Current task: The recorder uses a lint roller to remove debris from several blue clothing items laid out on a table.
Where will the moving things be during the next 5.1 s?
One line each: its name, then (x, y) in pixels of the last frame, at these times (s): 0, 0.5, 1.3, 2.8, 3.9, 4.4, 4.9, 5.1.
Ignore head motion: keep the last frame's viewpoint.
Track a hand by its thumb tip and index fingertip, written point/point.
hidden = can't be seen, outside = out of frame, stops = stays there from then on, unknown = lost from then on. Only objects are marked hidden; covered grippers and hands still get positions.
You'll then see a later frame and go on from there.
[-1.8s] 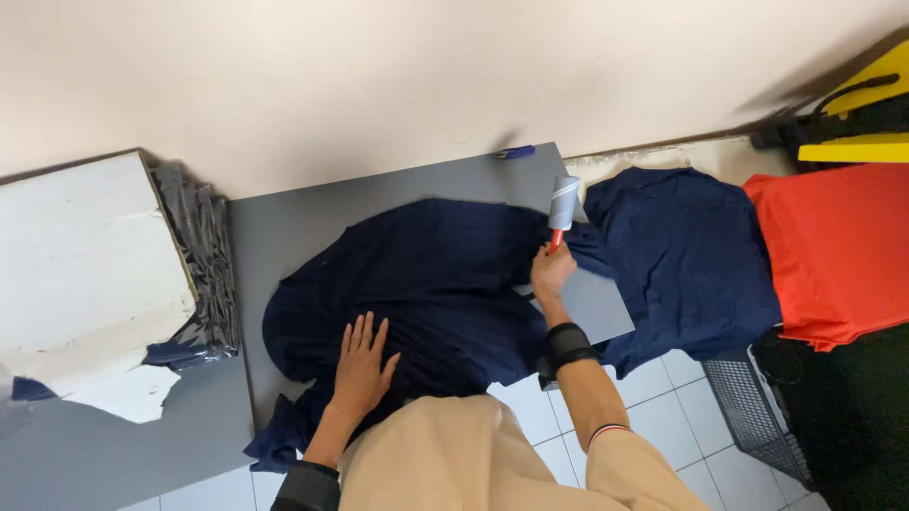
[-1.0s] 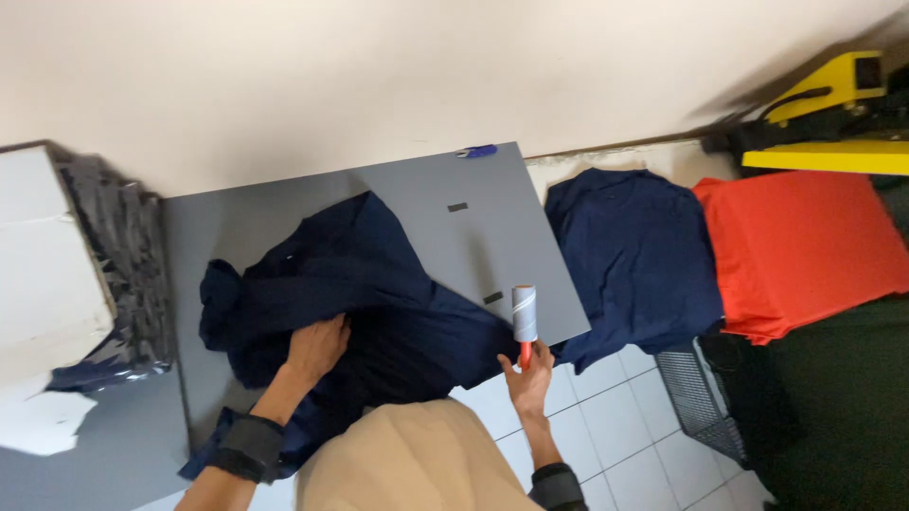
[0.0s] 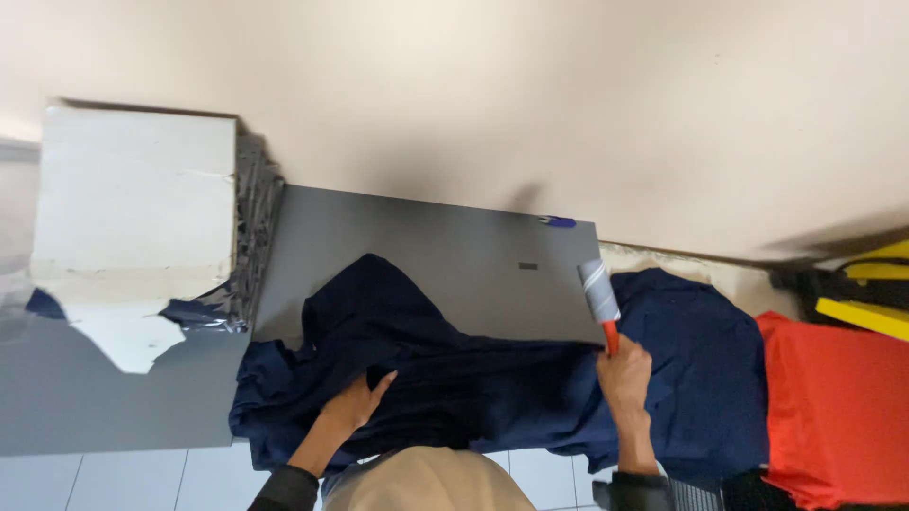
lint roller with orange handle: (604, 304) (538, 321) (548, 256) (569, 263) (563, 268) (560, 267) (556, 261) (552, 258)
navy blue T-shirt: (433, 383) (439, 377) (433, 351) (418, 316) (426, 316) (439, 323) (419, 323) (424, 318)
left hand: (394, 380)/(366, 355) (380, 363)/(371, 348) (375, 276)/(349, 274) (290, 227)/(283, 230) (339, 294)/(303, 259) (351, 237)/(321, 214) (361, 262)/(357, 245) (370, 257)/(345, 220)
right hand: (603, 349)/(611, 349) (532, 350)/(544, 346) (541, 282)/(553, 279) (560, 286)/(584, 276) (558, 293)/(575, 282) (556, 292)/(572, 281) (552, 285)/(568, 277) (551, 280)/(565, 270)

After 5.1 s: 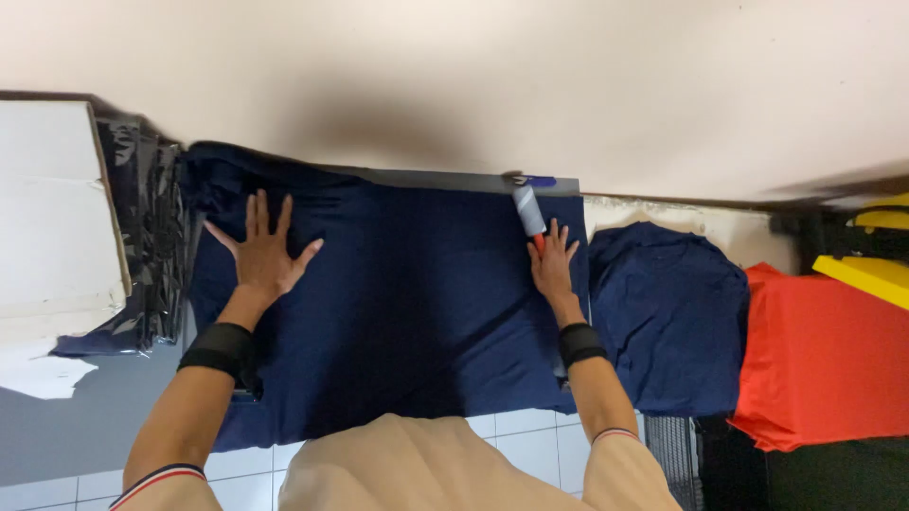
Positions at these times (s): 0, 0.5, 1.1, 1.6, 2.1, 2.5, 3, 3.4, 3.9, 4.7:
lint roller with orange handle: (531, 219) (515, 192) (360, 371) (540, 320) (373, 382) (538, 347) (436, 385) (595, 345) (513, 319) (497, 300)
navy blue T-shirt: (391, 298) (392, 297) (398, 296) (382, 312) (395, 319) (384, 304) (378, 297) (380, 301) (389, 305) (375, 320)
left hand: (321, 241)/(287, 196) (305, 240)/(260, 194) (278, 365)/(242, 320) (277, 379)/(255, 329) (270, 383)/(248, 334) (259, 375)/(233, 329) (267, 376)/(242, 331) (268, 379)/(241, 334) (274, 382)/(249, 338) (260, 393)/(235, 347)
right hand: (529, 244)/(545, 231) (518, 219)/(532, 212) (381, 400)/(392, 396) (533, 343)/(542, 352) (393, 418)/(398, 407) (532, 376)/(536, 380) (448, 417)/(457, 407) (579, 371)/(581, 376) (518, 348)/(523, 349) (503, 329)/(510, 327)

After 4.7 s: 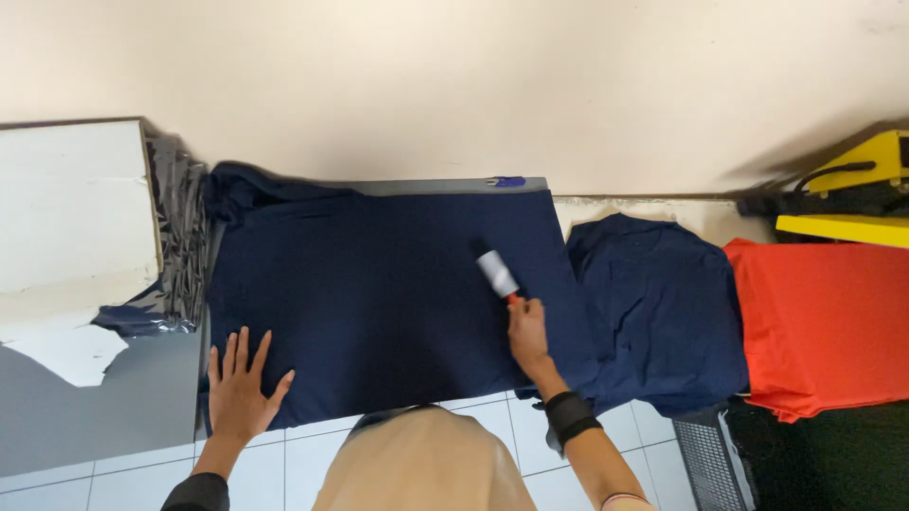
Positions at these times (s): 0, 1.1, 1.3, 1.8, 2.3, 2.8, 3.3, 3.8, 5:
lint roller with orange handle: (501, 280) (532, 228) (554, 224) (361, 266) (349, 223) (274, 299) (242, 268) (261, 287) (434, 319)
navy blue T-shirt: (391, 301) (368, 306) (364, 301) (385, 292) (370, 304) (380, 304) (377, 303) (371, 292) (369, 291)
left hand: (291, 374)/(266, 333) (280, 378)/(253, 337) (278, 376)/(252, 335) (284, 371)/(257, 332) (279, 376)/(249, 337) stops
right hand: (511, 306)/(517, 304) (532, 249)/(542, 255) (549, 253)/(555, 254) (374, 296)/(385, 295) (371, 239)/(379, 238) (311, 287)/(298, 281) (283, 272)/(285, 266) (298, 300)/(299, 292) (452, 346)/(458, 340)

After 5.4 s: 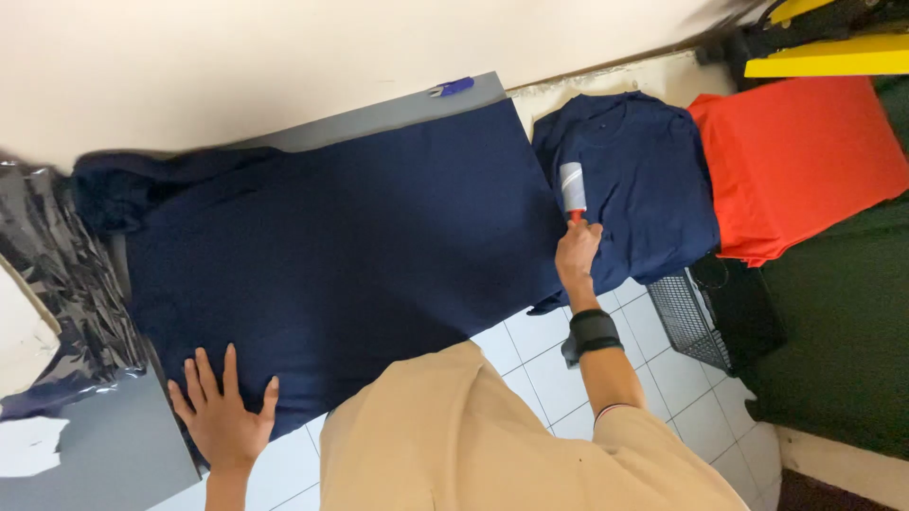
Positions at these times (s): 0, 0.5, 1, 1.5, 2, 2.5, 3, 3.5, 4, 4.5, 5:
lint roller with orange handle: (574, 194) (555, 231) (407, 251) (544, 132) (485, 188) (486, 239) (479, 178) (465, 133) (460, 113) (516, 172) (528, 208)
navy blue T-shirt: (341, 255) (345, 254) (350, 256) (347, 256) (345, 253) (354, 255) (358, 258) (366, 254) (361, 246) (345, 246) (354, 253)
left hand: (273, 380)/(228, 350) (273, 377)/(228, 353) (272, 381)/(230, 351) (275, 377)/(231, 344) (266, 370)/(222, 340) (278, 366)/(239, 327) (277, 342)/(227, 301) (273, 298)/(217, 260) (270, 266)/(212, 225) (264, 264)/(207, 223) (279, 298)/(223, 253)
right hand: (574, 223)/(576, 228) (561, 264)/(560, 268) (433, 274)/(440, 264) (551, 162)/(555, 160) (503, 228)/(505, 223) (504, 265)/(505, 257) (496, 205)/(496, 202) (481, 155)/(485, 141) (477, 138)/(480, 127) (525, 205)/(535, 182) (530, 240)/(543, 225)

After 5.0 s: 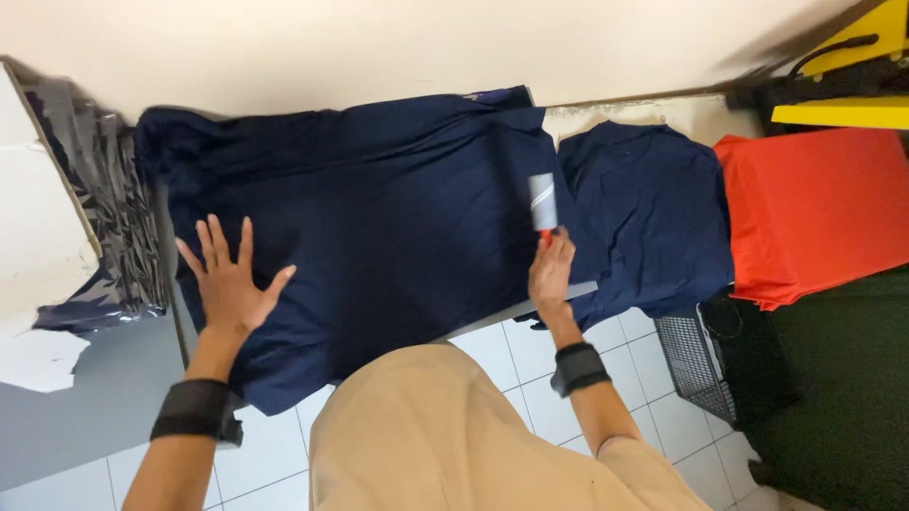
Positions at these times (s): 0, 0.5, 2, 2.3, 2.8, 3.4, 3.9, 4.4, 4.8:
lint roller with orange handle: (544, 210) (506, 284) (448, 276) (580, 223) (432, 260) (504, 205) (356, 291) (454, 220) (241, 304)
left hand: (292, 270)/(244, 220) (315, 340)/(263, 300) (300, 314)/(237, 282) (300, 314)/(237, 283) (300, 316)/(238, 283) (300, 322)/(238, 286) (242, 327)/(212, 302) (214, 355)/(202, 323) (195, 360)/(182, 328)
right hand: (543, 242)/(556, 228) (518, 314)/(521, 309) (464, 308)/(467, 307) (572, 249)/(576, 260) (453, 289)/(457, 284) (505, 230)/(513, 237) (378, 315)/(393, 316) (449, 246)/(465, 262) (259, 334)/(281, 334)

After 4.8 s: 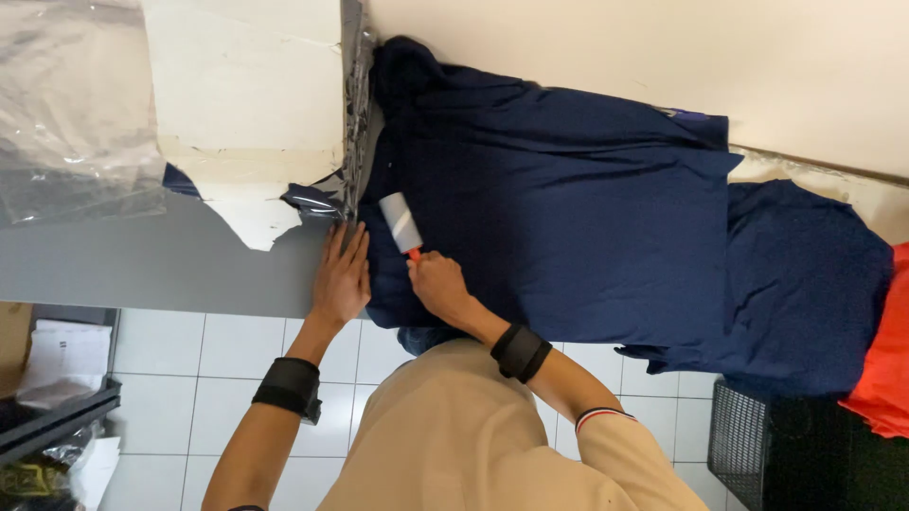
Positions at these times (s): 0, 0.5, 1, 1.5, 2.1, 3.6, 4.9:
lint roller with orange handle: (403, 230) (514, 200) (393, 260) (438, 292) (669, 302) (508, 288) (658, 271)
navy blue T-shirt: (540, 213) (538, 208) (543, 218) (539, 202) (539, 213) (539, 209) (556, 228)
left hand: (365, 262)/(366, 231) (362, 265)/(364, 233) (351, 256)/(350, 235) (380, 267)/(370, 240) (372, 260)/(376, 240) (365, 248)/(367, 229) (439, 329)/(419, 353)
right hand: (410, 261)/(424, 269) (503, 230)/(514, 247) (411, 285)/(424, 285) (447, 327)/(460, 325) (647, 318)/(658, 337) (520, 318)/(530, 323) (651, 299)/(644, 309)

